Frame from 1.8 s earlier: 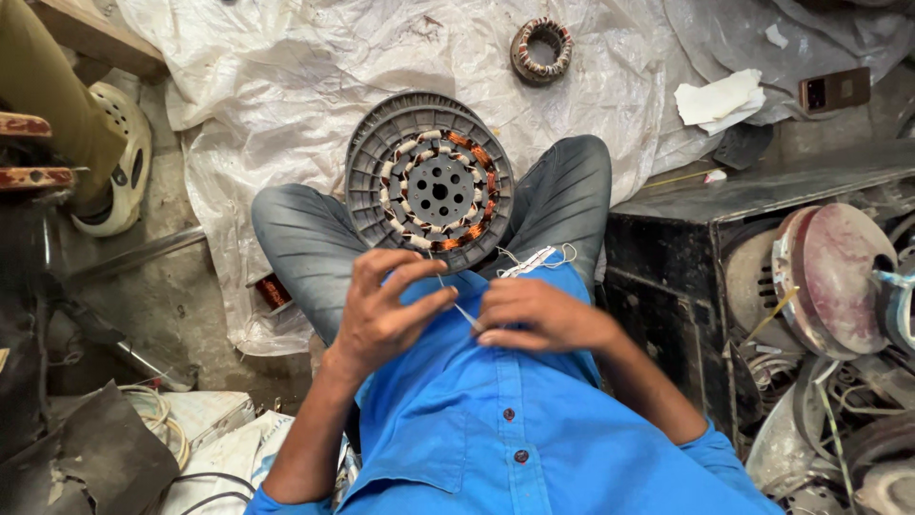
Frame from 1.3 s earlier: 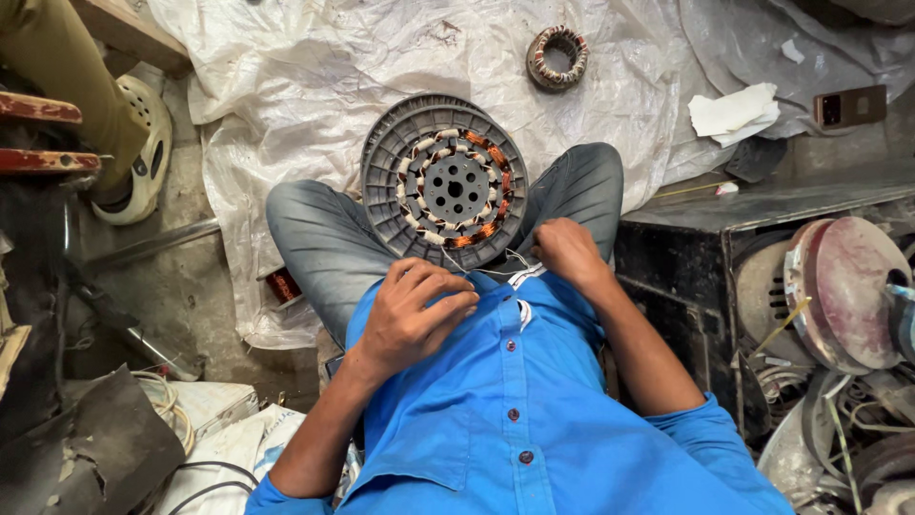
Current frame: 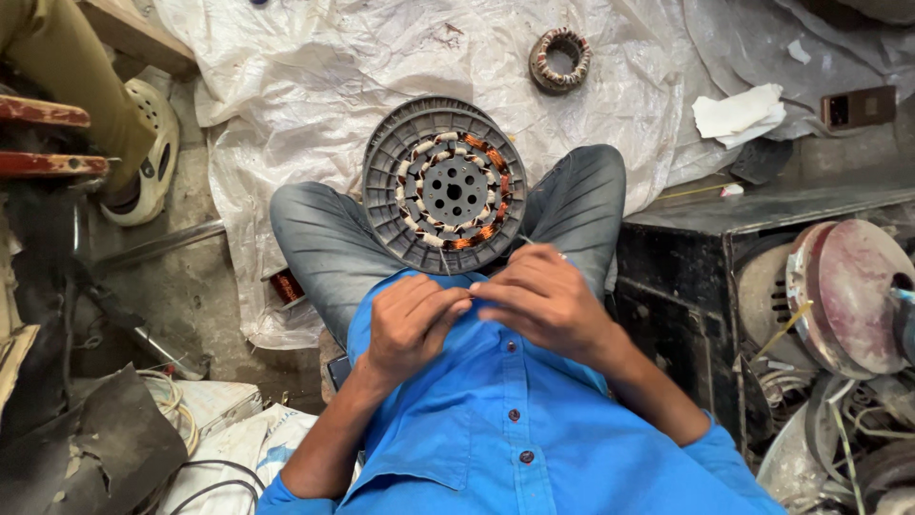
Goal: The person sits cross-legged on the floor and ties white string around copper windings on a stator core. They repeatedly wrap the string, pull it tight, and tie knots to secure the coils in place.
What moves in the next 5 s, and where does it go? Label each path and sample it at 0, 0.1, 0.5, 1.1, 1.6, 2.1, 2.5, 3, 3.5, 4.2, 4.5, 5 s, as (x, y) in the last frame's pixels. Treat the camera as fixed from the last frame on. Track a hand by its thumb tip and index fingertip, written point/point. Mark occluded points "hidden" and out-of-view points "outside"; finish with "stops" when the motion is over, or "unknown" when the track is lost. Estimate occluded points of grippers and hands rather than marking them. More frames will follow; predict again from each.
white string: (472, 290) (467, 289) (451, 264) (451, 243) (449, 239) (456, 227) (451, 260) (448, 250) (455, 266) (553, 302) (486, 305) (558, 356)
left hand: (471, 304)/(463, 295) (461, 291)/(457, 286) (441, 272)/(434, 265) (433, 264)/(424, 250) (436, 263)/(423, 250) (446, 265)/(425, 252) (444, 260)/(422, 248) (441, 258)/(427, 250) (477, 367)/(466, 355) (491, 329)/(493, 319) (544, 370)/(548, 354) (526, 384)/(532, 371)
right hand: (484, 313)/(483, 286) (477, 301)/(475, 282) (475, 263)/(477, 253) (464, 241)/(466, 239) (458, 241)/(459, 229) (460, 220)/(469, 215) (463, 210)/(470, 206) (456, 226)/(461, 216) (467, 322)/(445, 306) (807, 160)/(804, 151) (580, 393)/(542, 340) (646, 224)/(654, 213)

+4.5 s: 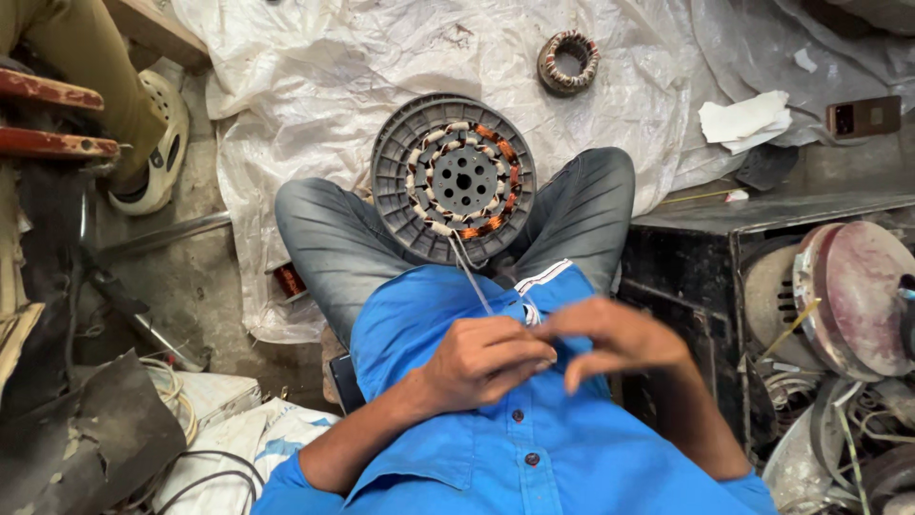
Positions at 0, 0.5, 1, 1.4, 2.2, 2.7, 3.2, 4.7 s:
white string: (483, 300) (556, 352) (515, 304) (523, 323) (483, 292) (470, 307) (476, 299) (477, 302)
left hand: (541, 366)/(545, 349) (523, 380)/(529, 367) (525, 348)/(537, 325) (559, 419)/(572, 409) (503, 334)/(505, 316) (458, 246)/(459, 231) (458, 248)/(458, 231) (449, 242)/(453, 225)
right hand: (577, 389)/(540, 336) (646, 220)/(653, 209) (535, 330)/(529, 330) (566, 257)/(553, 243) (512, 345)/(506, 331) (482, 343)/(466, 332) (484, 334)/(466, 329) (494, 343)/(473, 337)

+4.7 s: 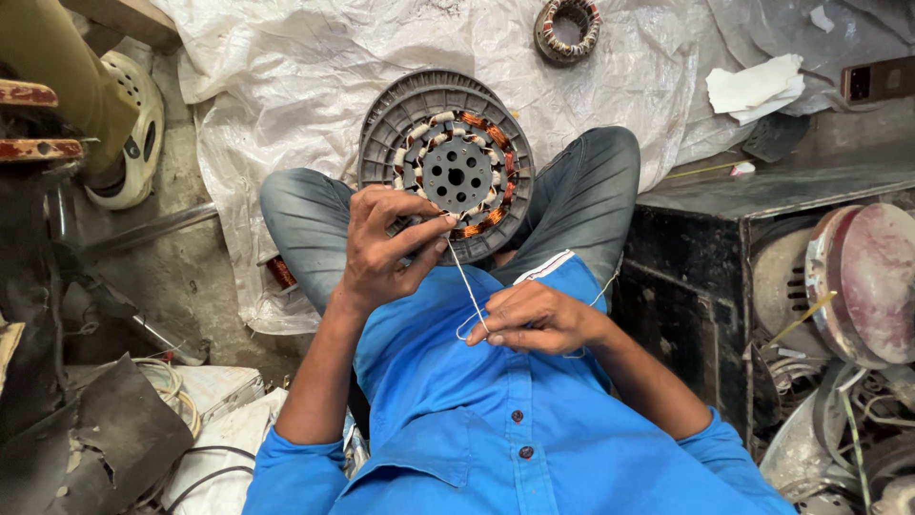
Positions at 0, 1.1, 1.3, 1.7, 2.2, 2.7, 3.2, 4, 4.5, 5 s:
white string: (475, 303) (484, 299) (487, 300) (505, 287) (570, 262) (577, 238) (500, 279) (541, 267) (593, 275) (493, 319)
left hand: (445, 242)/(448, 225) (445, 249)/(453, 239) (442, 248)/(452, 238) (429, 239)/(447, 237) (492, 289)/(468, 284) (482, 306)/(488, 284) (498, 315)/(494, 308) (506, 332)/(506, 322) (494, 362)/(483, 350) (477, 320)/(467, 273)
right hand: (493, 344)/(471, 339) (494, 338)/(474, 330) (499, 338)/(479, 332) (542, 324)/(526, 317) (624, 261)/(614, 247) (709, 155)/(704, 146) (509, 307)/(497, 262) (630, 278)/(597, 200) (801, 141)/(800, 125) (569, 255)/(570, 238)

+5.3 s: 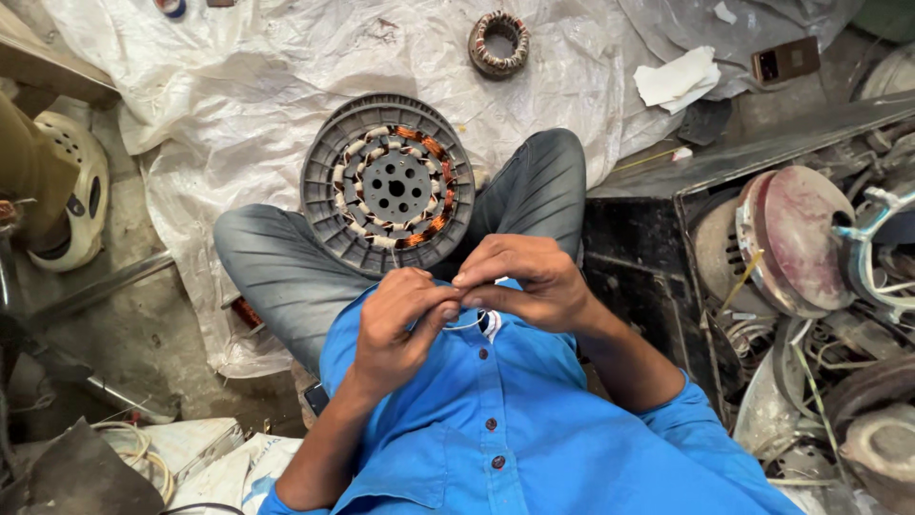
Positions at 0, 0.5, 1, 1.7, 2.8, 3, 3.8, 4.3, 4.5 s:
white string: (463, 323) (435, 331) (428, 328) (429, 330) (432, 330) (432, 331) (437, 330) (418, 277) (396, 328)
left hand: (463, 309)/(460, 287) (411, 320)/(402, 310) (431, 313)/(415, 306) (429, 311)/(419, 304) (411, 279)/(397, 272) (408, 280)/(397, 272) (418, 262)/(415, 251) (426, 317)/(421, 305) (446, 323)/(443, 313)
right hand: (469, 303)/(463, 282) (476, 273)/(460, 256) (451, 303)/(451, 287) (452, 297)/(455, 280) (433, 216)/(439, 211) (433, 216)/(439, 211) (416, 214)/(421, 205) (415, 311)/(402, 281) (420, 444)/(384, 427)

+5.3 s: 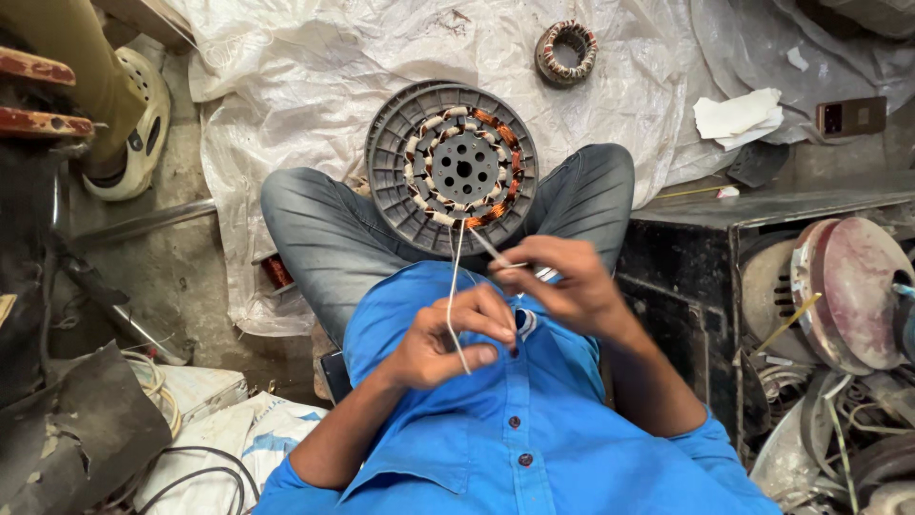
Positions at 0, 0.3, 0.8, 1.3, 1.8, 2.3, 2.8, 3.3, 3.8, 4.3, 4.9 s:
white string: (455, 286) (514, 222) (479, 234) (520, 221) (529, 220) (460, 251) (450, 235) (456, 219) (460, 216) (482, 236) (485, 233)
left hand: (492, 353)/(504, 338) (408, 270)/(448, 280) (432, 264)/(454, 274) (427, 258)/(445, 267) (436, 261)/(450, 262) (456, 275)/(473, 274) (424, 231)/(425, 209) (446, 238)/(449, 221) (442, 242)/(461, 223) (447, 236)/(452, 217) (451, 239)/(457, 218)
right hand: (509, 276)/(503, 263) (751, 161)/(742, 179) (511, 250)/(531, 214) (661, 163)/(690, 144) (658, 176)/(655, 177) (465, 277)/(454, 253) (466, 246)/(472, 236) (469, 212)/(476, 201) (472, 211)/(477, 200) (496, 243)/(520, 222) (495, 255)/(513, 233)

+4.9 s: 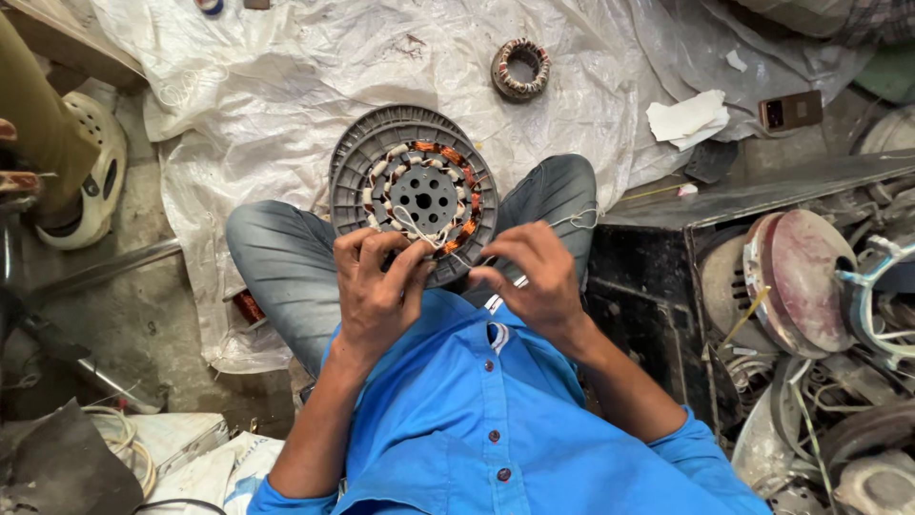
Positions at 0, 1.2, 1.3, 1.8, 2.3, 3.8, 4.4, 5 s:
white string: (457, 257) (445, 272) (442, 272) (441, 271) (438, 264) (464, 317) (475, 302) (463, 303)
flat stator core with copper windings: (423, 200) (427, 203) (428, 205) (424, 203) (437, 187) (416, 192) stops
left hand: (425, 264)/(429, 245) (435, 265)/(433, 249) (435, 266)/(433, 251) (433, 264)/(431, 246) (433, 251)/(433, 234) (418, 307)/(398, 300) (458, 299)/(444, 277) (460, 310)/(437, 303)
right hand: (469, 278)/(484, 256) (441, 301)/(445, 288) (437, 300)/(441, 289) (433, 302)/(439, 293) (427, 295)/(434, 288) (563, 206)/(572, 184) (492, 298)/(491, 283) (479, 299)/(475, 270)

